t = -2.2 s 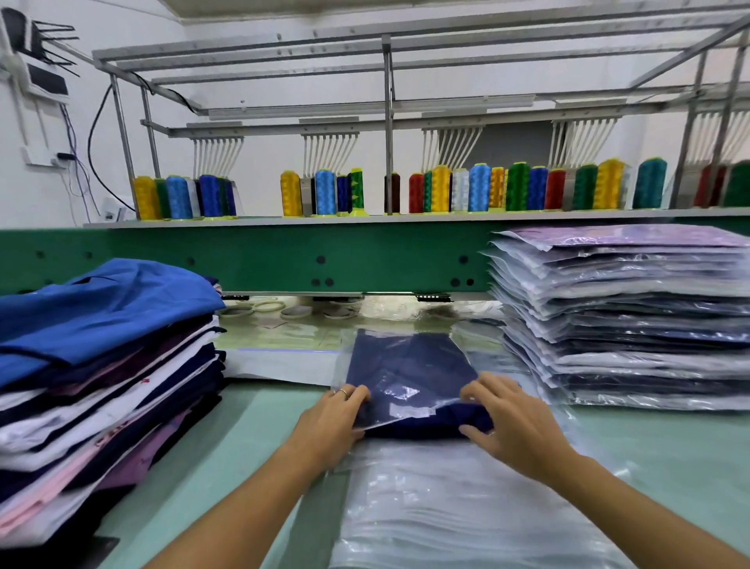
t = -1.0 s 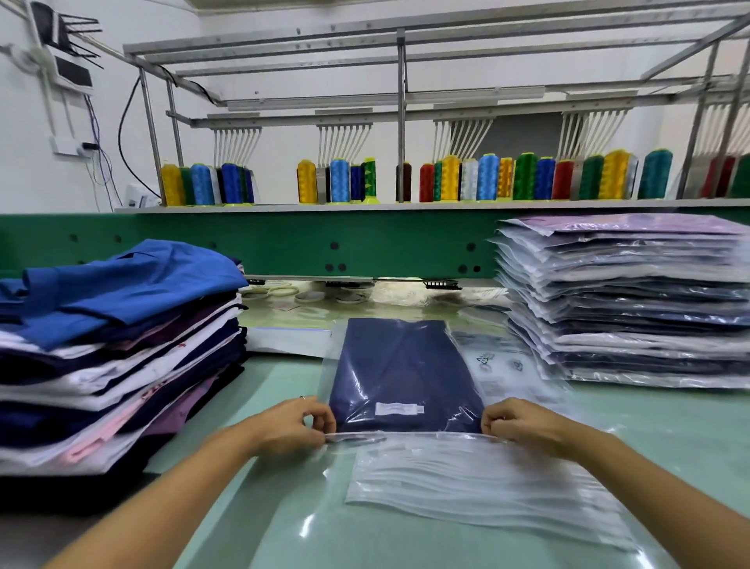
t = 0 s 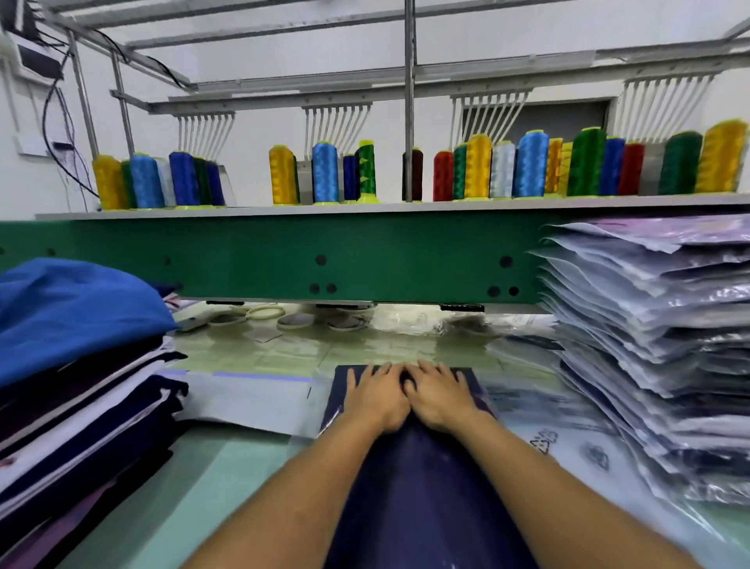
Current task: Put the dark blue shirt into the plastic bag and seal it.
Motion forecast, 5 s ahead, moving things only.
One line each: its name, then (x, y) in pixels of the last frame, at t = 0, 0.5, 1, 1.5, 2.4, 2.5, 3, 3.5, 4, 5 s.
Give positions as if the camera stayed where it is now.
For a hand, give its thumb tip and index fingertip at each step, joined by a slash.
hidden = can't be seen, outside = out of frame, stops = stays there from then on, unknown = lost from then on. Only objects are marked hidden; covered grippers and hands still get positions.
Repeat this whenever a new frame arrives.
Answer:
dark blue shirt in clear plastic bag: (416, 469) (413, 476) (415, 481) (419, 491) (427, 507) (427, 511) (438, 524) (414, 497) (399, 501) (387, 493)
left hand: (399, 385)/(401, 364) (377, 396)/(342, 379) (386, 441)/(357, 401) (361, 542)/(320, 491) (275, 560)/(288, 521) (286, 555)/(296, 518) (323, 549)/(320, 513) (255, 521)/(240, 509) (228, 524)/(197, 542) (240, 491)/(269, 507)
right hand: (407, 381)/(405, 363) (427, 386)/(457, 372) (435, 418)/(444, 378) outside/(434, 490) outside outside outside outside (459, 553)/(477, 564) (489, 532)/(515, 556)

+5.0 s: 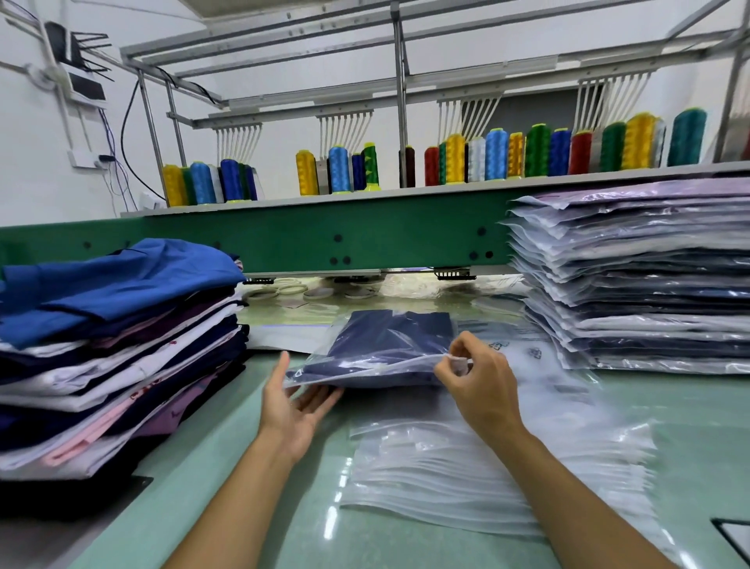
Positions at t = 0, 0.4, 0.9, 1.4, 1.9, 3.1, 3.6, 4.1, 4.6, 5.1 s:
dark blue shirt in clear plastic bag: (387, 350) (392, 336) (365, 303) (371, 247) (386, 191) (662, 149) (655, 162) (649, 175) (646, 169) (567, 194)
left hand: (304, 354)/(319, 369) (378, 363)/(367, 360) (349, 318)/(339, 288) (337, 247)/(326, 238) (298, 221)/(290, 215) (532, 176)/(543, 174) unknown
right hand: (442, 363)/(453, 367) (413, 376)/(426, 377) (438, 326)/(434, 330) (432, 294)/(427, 322) (465, 214)/(488, 208) (747, 154)/(746, 166) unknown

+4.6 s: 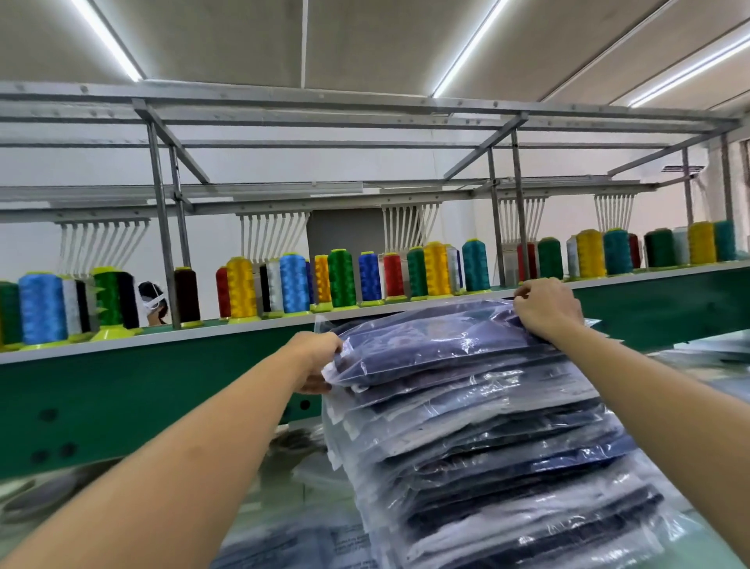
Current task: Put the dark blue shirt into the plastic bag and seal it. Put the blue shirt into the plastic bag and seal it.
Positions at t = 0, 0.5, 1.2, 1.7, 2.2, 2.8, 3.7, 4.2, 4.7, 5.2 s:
dark blue shirt in clear plastic bag: (436, 334) outside stops
left hand: (335, 351)/(334, 357) (294, 330)/(277, 336) outside outside outside outside outside outside outside outside
right hand: (518, 295)/(515, 299) (336, 323)/(350, 329) outside outside outside outside outside outside outside outside

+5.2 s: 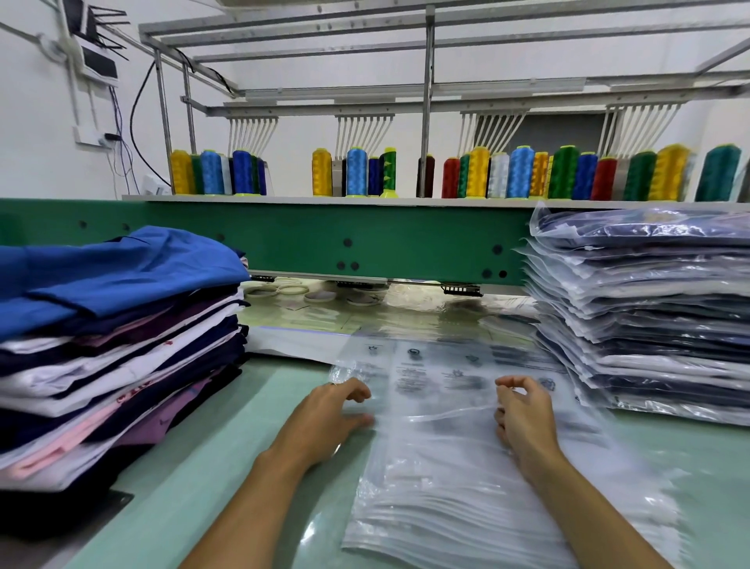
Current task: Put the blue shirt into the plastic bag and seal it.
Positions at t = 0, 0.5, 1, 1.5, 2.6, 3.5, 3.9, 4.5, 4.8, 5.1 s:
blue shirt: (122, 272) (122, 272) (122, 272) (122, 272) (122, 272) (122, 272) (143, 264) (118, 272) (150, 281) (157, 287)
clear plastic zip bag: (422, 389) (407, 386) (407, 389) (404, 389) (407, 395) (274, 328) stops
left hand: (368, 414)/(367, 403) (361, 411)/(352, 413) (386, 420)/(357, 413) (374, 390)/(372, 394) (335, 396)/(365, 353) (255, 332)/(264, 317) (142, 303)/(115, 275) (86, 218)/(56, 229) (128, 238)/(99, 249) (73, 255)/(31, 270)
right hand: (504, 391)/(498, 388) (461, 386)/(467, 392) (438, 411)/(450, 414) (434, 397)/(425, 391) (487, 404)/(468, 368) (351, 360)/(352, 366) (223, 315)/(210, 314) (144, 223)/(141, 245) (181, 276)/(179, 268) (204, 292)/(208, 281)

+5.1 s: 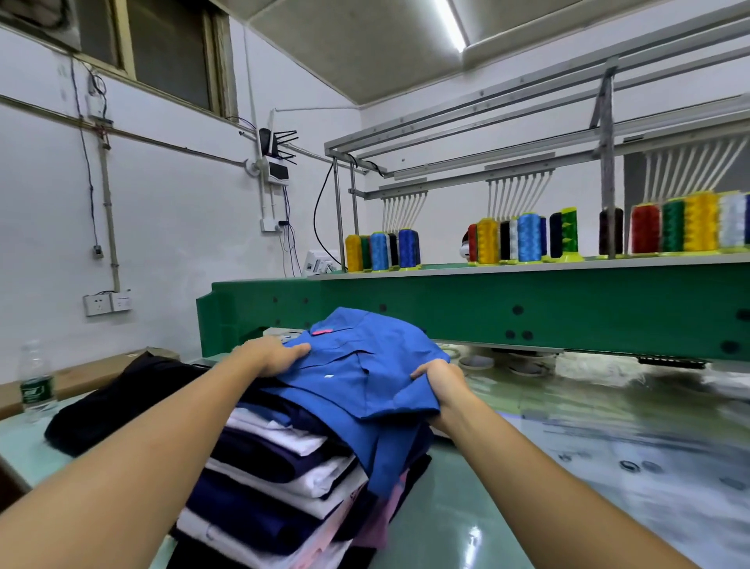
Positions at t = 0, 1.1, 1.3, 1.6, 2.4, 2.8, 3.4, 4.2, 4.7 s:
blue shirt: (357, 370) (381, 375) (436, 349) (571, 396) outside outside outside (717, 538) (670, 539)
clear plastic zip bag: (580, 469) (580, 469) (580, 469) (580, 469) (634, 510) (623, 497) (652, 498) (671, 497) (657, 489)
left hand: (306, 347)/(274, 358) (391, 334)/(362, 352) (454, 314)/(434, 314) (590, 392)/(553, 352) (559, 525)/(560, 529) (594, 506)/(596, 515) (644, 497)/(639, 494) (676, 450)/(659, 465) (662, 440)/(640, 468)
right hand: (413, 383)/(414, 371) (409, 350)/(410, 333) (453, 322)/(454, 309) (580, 369)/(580, 342) outside outside/(684, 485) (717, 511)/(658, 481) (717, 495)/(694, 510) (641, 497)/(635, 493)

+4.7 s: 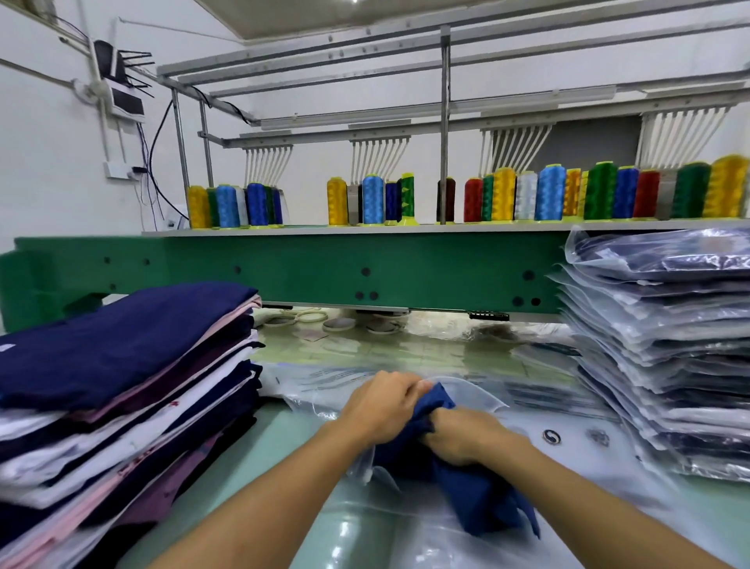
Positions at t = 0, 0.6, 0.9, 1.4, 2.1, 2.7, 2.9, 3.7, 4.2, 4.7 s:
blue shirt: (445, 458) (390, 423) (401, 425) (389, 407) (381, 424) (400, 433) (415, 439) (413, 450) (415, 461) (418, 456)
clear plastic zip bag: (381, 422) (374, 412) (381, 419) (386, 414) (384, 434) (400, 447) (417, 456) (415, 467) (415, 456) (418, 447)
left hand: (431, 379)/(413, 405) (423, 362)/(425, 368) (418, 369)/(422, 371) (418, 400)/(424, 394) (377, 491)/(362, 468) (344, 502)/(330, 488) (332, 485)/(330, 486) (316, 453)/(315, 448) (388, 386)/(385, 363) (396, 386)/(376, 373)
right hand: (420, 428)/(421, 426) (405, 383)/(396, 381) (427, 403)/(420, 388) (374, 462)/(364, 428) (468, 456)/(449, 432) (511, 467)/(505, 470) (534, 474)/(522, 478) (506, 450)/(514, 458) (415, 384)/(414, 361) (405, 386)/(417, 369)

